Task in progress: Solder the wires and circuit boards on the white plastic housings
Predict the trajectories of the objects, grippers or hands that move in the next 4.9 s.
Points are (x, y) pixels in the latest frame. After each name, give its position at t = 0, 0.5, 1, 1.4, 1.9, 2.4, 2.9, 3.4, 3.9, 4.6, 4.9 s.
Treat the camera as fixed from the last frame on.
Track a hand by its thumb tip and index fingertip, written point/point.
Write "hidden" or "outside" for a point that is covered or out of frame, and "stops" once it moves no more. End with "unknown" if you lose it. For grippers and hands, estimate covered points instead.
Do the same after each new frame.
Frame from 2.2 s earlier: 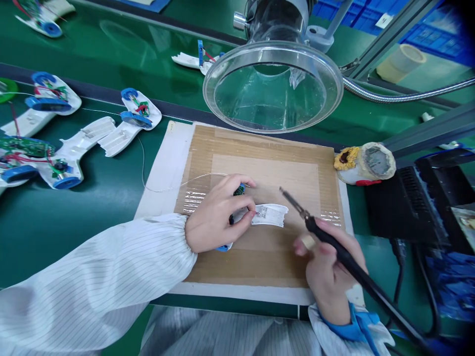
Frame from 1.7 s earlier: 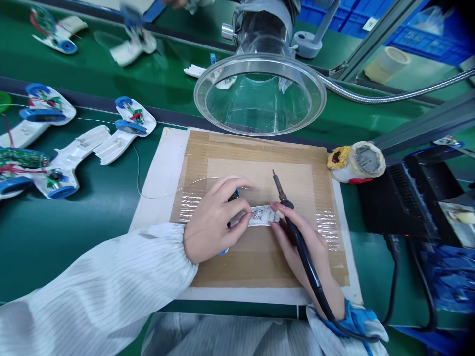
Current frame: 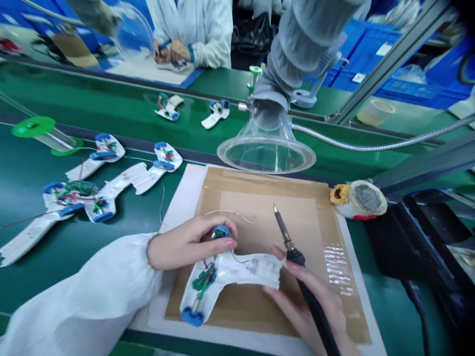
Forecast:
black soldering iron: (303, 282) (311, 272) (319, 263) (317, 280) (303, 279) (332, 273) (336, 316) (332, 315) (334, 306) (337, 299) (311, 280)
white housing with circuit board: (226, 270) (180, 179) (143, 108) stops
white housing with circuit board: (169, 107) (169, 107) (147, 135) (246, 269) (242, 267) (241, 259) (248, 264) (247, 264) (247, 262) (243, 260) (243, 260)
thin solder wire: (182, 222) (182, 222) (182, 222) (182, 222) (182, 222) (168, 223) (189, 220) (190, 220) (191, 220) (165, 206) (164, 199)
left hand: (238, 242)/(236, 239) (169, 108)/(156, 113) (152, 148)/(141, 154) (227, 284)/(232, 288) (243, 223)/(236, 238) (238, 210)/(242, 214) (250, 248)/(252, 257) (252, 248)/(253, 257) (255, 243)/(256, 249) (234, 199)/(242, 200) (237, 199)/(241, 194)

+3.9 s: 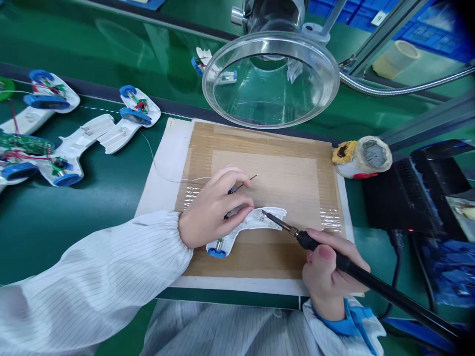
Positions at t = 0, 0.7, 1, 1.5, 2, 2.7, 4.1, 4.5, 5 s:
black soldering iron: (328, 254) (331, 248) (306, 234) (298, 235) (327, 256) (320, 238) (297, 233) (296, 234) (292, 233)
thin solder wire: (174, 181) (135, 162) (137, 158) (162, 191) stops
left hand: (249, 204)/(250, 209) (224, 154)/(234, 156) (229, 159)/(233, 155) (258, 191)/(261, 202) (246, 209)/(248, 219) stops
right hand: (313, 244)/(302, 236) (314, 242)/(306, 227) (278, 222)/(280, 206) (273, 221)/(273, 206) (318, 250)/(302, 233) (298, 231)/(294, 213) (270, 224)/(275, 204) (265, 223)/(273, 202) (264, 222)/(269, 201)

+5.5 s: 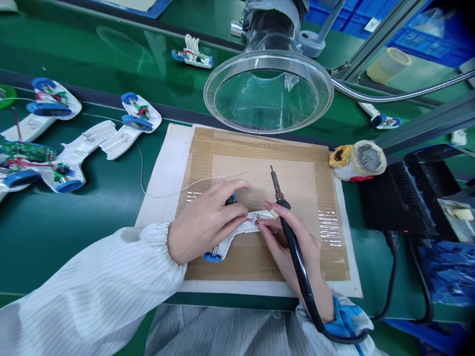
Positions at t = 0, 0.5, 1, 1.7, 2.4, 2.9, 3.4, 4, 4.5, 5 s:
black soldering iron: (290, 237) (330, 241) (324, 240) (304, 234) (319, 223) (313, 219) (332, 228) (307, 234) (344, 233) (323, 247)
white housing with circuit board: (241, 224) (245, 223) (246, 223) (246, 222) (171, 22) stops
white housing with circuit board: (193, 55) (193, 55) (193, 55) (193, 55) hidden hidden hidden (251, 214) (243, 216) (243, 215)
thin solder wire: (163, 195) (163, 195) (163, 195) (163, 195) (163, 195) (163, 195) (153, 188) (137, 176) (175, 177) (179, 178)
left hand: (246, 214)/(245, 220) (246, 211)/(245, 223) (246, 211)/(246, 223) (244, 212)/(247, 222) (171, 5)/(162, 33) unknown
right hand: (264, 224)/(268, 202) (321, 235)/(304, 223) (308, 226)/(293, 227) (269, 230)/(276, 207) (287, 224)/(303, 206) (284, 219)/(295, 202) (294, 223)/(311, 204) (280, 228)/(284, 208) (327, 226)/(320, 217) (306, 235)/(296, 232)

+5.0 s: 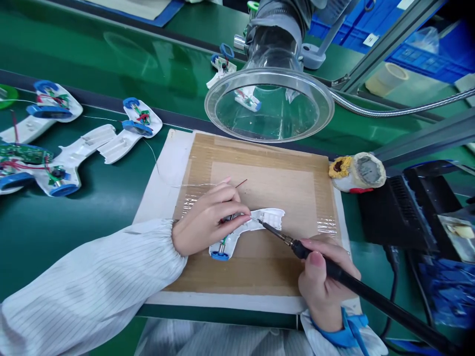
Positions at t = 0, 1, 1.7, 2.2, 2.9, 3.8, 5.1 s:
black soldering iron: (323, 263) (320, 256) (338, 252) (293, 239) (329, 257) (330, 251) (326, 257)
thin solder wire: (177, 186) (177, 183) (165, 191) stops
left hand: (247, 213)/(249, 219) (251, 207)/(252, 212) (221, 166)/(238, 167) (252, 191)/(255, 199) (244, 214)/(247, 224) (245, 215)/(247, 225) (248, 212)/(249, 221)
right hand: (305, 249)/(295, 246) (299, 245)/(293, 240) (323, 252)/(313, 233) (274, 224)/(272, 207) (312, 250)/(302, 232) (314, 246)/(305, 228) (320, 246)/(300, 242)

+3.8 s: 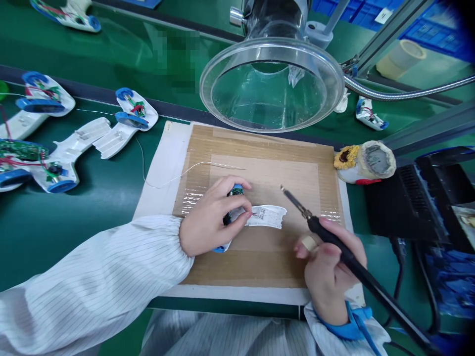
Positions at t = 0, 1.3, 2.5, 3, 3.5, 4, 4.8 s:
black soldering iron: (334, 244) (330, 250) (287, 234) (293, 228) (331, 233) (300, 236) (330, 269)
white housing with circuit board: (247, 217) (249, 216) outside stops
white housing with circuit board: (68, 15) (68, 15) (68, 15) (162, 147) (213, 219) (242, 226) (245, 225)
thin solder wire: (163, 185) (163, 185) (163, 185) (163, 185) (163, 185) (143, 174) (179, 180)
left hand: (246, 208)/(247, 218) (249, 206)/(250, 215) outside unknown
right hand: (317, 240)/(307, 221) (323, 240)/(303, 235) (261, 238)/(268, 218) (267, 228)/(274, 210) (293, 227)/(318, 209) (268, 230)/(274, 209) (318, 254)/(300, 249)

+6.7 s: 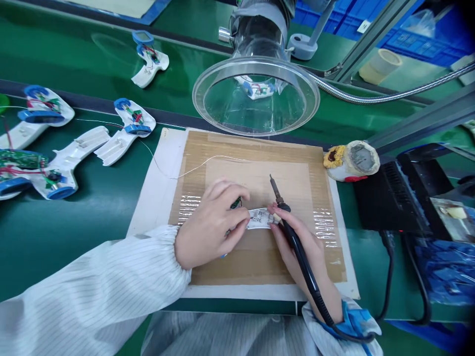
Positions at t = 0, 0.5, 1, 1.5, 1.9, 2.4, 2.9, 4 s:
black soldering iron: (292, 237) (320, 261) (317, 237) (296, 236) (303, 240) (321, 256) (293, 232) (293, 236)
right hand: (271, 224)/(267, 209) (310, 250)/(295, 246) (294, 227)/(296, 212) (272, 224)/(273, 206) (283, 231)/(281, 215) (307, 244)/(291, 239) (266, 228)/(271, 205) (262, 240)/(273, 217)

